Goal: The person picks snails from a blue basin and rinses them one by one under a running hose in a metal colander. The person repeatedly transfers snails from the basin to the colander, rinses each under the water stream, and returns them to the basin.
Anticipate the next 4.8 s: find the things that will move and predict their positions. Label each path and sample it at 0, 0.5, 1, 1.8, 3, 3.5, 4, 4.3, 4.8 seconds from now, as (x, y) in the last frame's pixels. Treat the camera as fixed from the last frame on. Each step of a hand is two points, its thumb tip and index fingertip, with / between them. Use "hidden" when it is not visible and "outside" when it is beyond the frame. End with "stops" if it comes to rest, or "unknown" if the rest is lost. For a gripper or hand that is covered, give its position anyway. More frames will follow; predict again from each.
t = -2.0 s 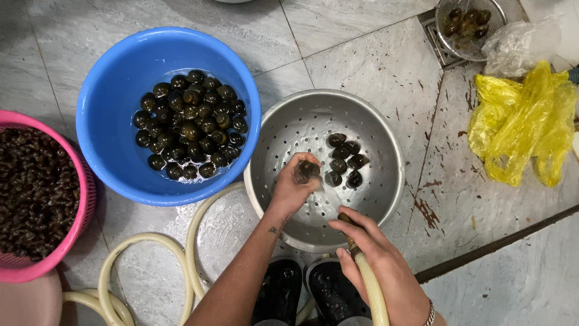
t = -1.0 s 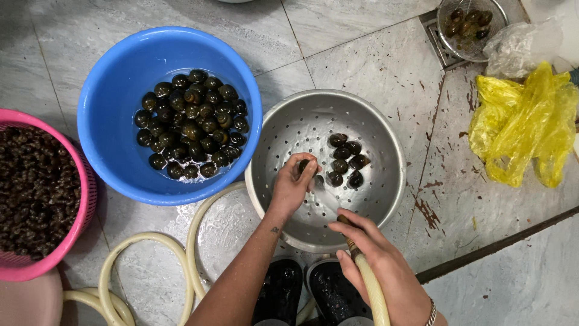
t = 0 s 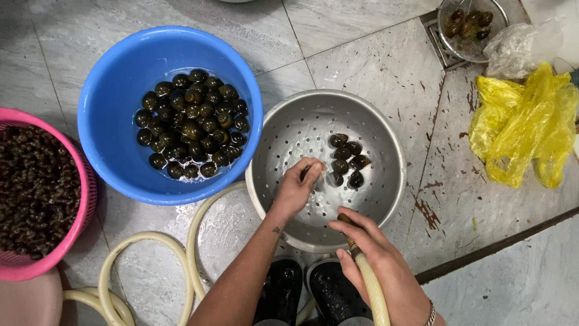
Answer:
dark round snail: (306, 172) (305, 171) (308, 169) (306, 172) (307, 169) (310, 169) (311, 175) (313, 172) (324, 168)
left hand: (319, 165)/(325, 171) (319, 163)/(324, 172) (318, 169)/(322, 158) (319, 162)/(319, 177) (323, 164)/(320, 163) (323, 168)/(325, 169) (314, 156)/(320, 175) (308, 162)/(327, 158) (321, 162)/(322, 171)

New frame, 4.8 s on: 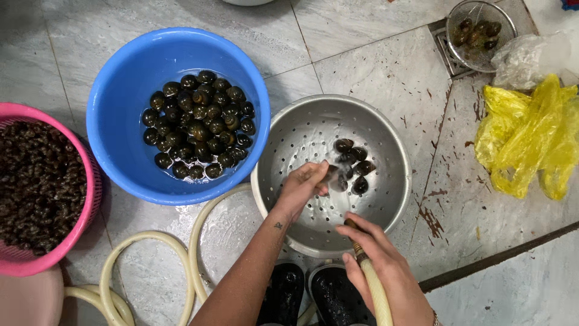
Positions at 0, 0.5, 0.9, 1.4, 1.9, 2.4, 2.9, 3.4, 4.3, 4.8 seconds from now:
cream hose with brass nozzle: (373, 279) (374, 276) (372, 273) (367, 265) (375, 269) (377, 277) (374, 280) (374, 278) stops
dark round snail: (330, 173) (325, 171) (295, 141) hidden hidden hidden hidden hidden hidden hidden
dark round snail: hidden hidden (316, 188) (316, 188) (316, 188) (322, 185) (317, 166) (314, 170) (319, 170) (324, 167)
left hand: (327, 166)/(329, 175) (319, 163)/(332, 167) (295, 151)/(295, 141) (201, 117)/(185, 109) (205, 108)/(182, 105) (338, 190)/(327, 176) (326, 169)/(331, 161) (325, 174)/(326, 167) (325, 177)/(327, 166) (333, 176)/(324, 151)

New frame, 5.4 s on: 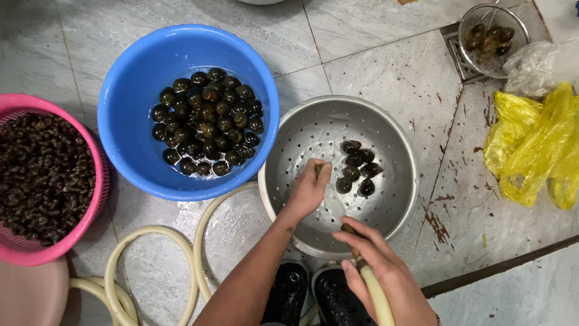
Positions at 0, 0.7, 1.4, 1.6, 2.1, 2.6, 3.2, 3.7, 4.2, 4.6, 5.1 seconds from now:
cream hose with brass nozzle: (372, 283) (373, 284) (371, 286) (373, 284) (373, 283) (376, 281) (373, 279) (377, 278) (375, 275) (380, 277) (395, 284)
dark round snail: (318, 169) (321, 175) (326, 181) (325, 175) (329, 179) (334, 179) (323, 178) (322, 173) (154, 102) hidden hidden
left hand: (329, 165)/(328, 168) (318, 158)/(328, 184) (323, 158)/(333, 190) (328, 160)/(337, 174) (325, 159)/(337, 192) (338, 169)/(347, 169) (338, 183)/(349, 168) (333, 182)/(342, 164) (164, 105)/(157, 93) (174, 104)/(179, 94) (295, 152)/(323, 126)
right hand: (344, 265)/(331, 234) (345, 264)/(332, 233) (343, 266)/(330, 236) (345, 264)/(333, 233) (344, 262)/(331, 235) (348, 261)/(336, 232) (344, 261)/(332, 231) (349, 261)/(338, 232) (346, 262)/(336, 229) (351, 261)/(341, 229) (371, 260)/(365, 236)

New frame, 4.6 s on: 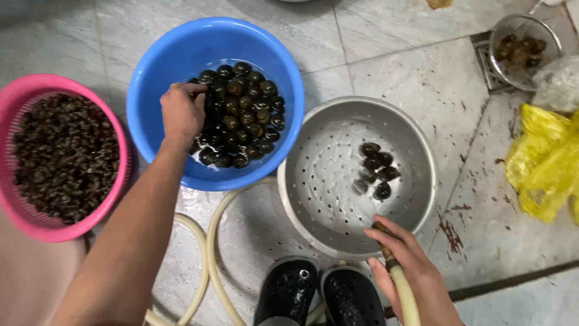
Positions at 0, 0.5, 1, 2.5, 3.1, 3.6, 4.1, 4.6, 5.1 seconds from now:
cream hose with brass nozzle: (401, 282) (413, 290) (409, 286) stops
dark round snail: (360, 187) (360, 187) (355, 182) (357, 172) (355, 173) (351, 176) stops
left hand: (201, 95)/(206, 85) (318, 151)/(348, 127) (367, 190)/(364, 177) (352, 164)/(365, 157) (352, 167)/(363, 159) (351, 175)/(365, 167) (356, 174)/(367, 167) (352, 176)/(368, 171) (350, 180)/(367, 167)
right hand: (371, 263)/(362, 231) (389, 264)/(384, 240) (381, 263)/(376, 233) (378, 260)/(373, 230) (377, 260)/(370, 228) stops

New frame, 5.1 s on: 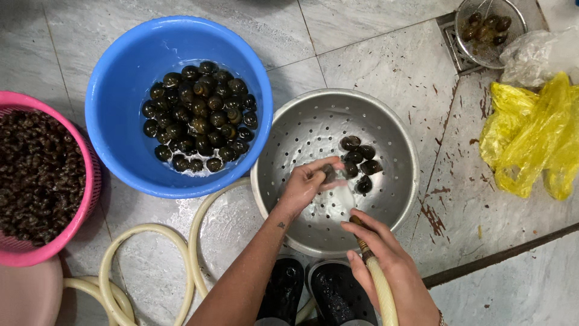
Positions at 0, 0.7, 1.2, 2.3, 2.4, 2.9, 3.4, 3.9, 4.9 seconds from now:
dark round snail: (327, 173) (326, 172) (320, 168) (317, 169) (315, 170) (326, 168) (321, 171) (315, 169) (316, 174)
left hand: (324, 174)/(339, 159) (324, 173)/(337, 156) (317, 160)/(328, 162) (335, 166)/(338, 168) (334, 163)/(337, 168) (323, 160)/(335, 157) (332, 161)/(339, 163) (328, 164)/(333, 162) (329, 162)/(332, 179)

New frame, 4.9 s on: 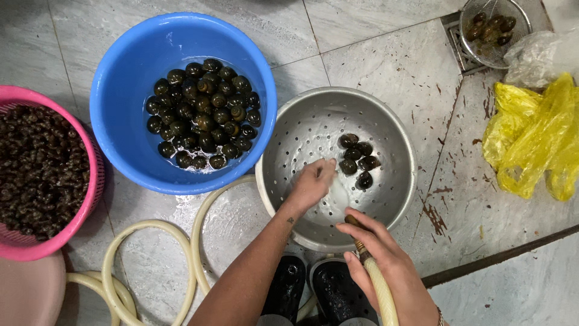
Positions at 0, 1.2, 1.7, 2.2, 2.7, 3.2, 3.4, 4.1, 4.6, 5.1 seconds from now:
cream hose with brass nozzle: (376, 276) (374, 270) (374, 270) (377, 272) (404, 271) (402, 279) (389, 282) (392, 286) (388, 282) (389, 282)
dark round snail: (319, 172) (202, 108) hidden hidden hidden hidden hidden hidden hidden hidden
dark round snail: (348, 167) (348, 167) (348, 167) (348, 167) (348, 167) (350, 168) (332, 160) (344, 160) (337, 174) (334, 166)
left hand: (333, 160)/(336, 177) (211, 118)/(211, 96) (196, 129)/(185, 116) (182, 128)/(191, 120) (284, 124)/(294, 118) (355, 163)/(366, 142) (333, 153)/(342, 154) (342, 162)/(351, 149) (343, 170)/(349, 165) (340, 169)/(339, 162)
right hand: (346, 256)/(334, 226) (345, 257)/(334, 224) (346, 255)/(336, 226) (346, 257)/(336, 223) (382, 241)/(378, 215) (375, 252)/(369, 222) (359, 253)/(351, 223) (362, 251)/(357, 222) stops

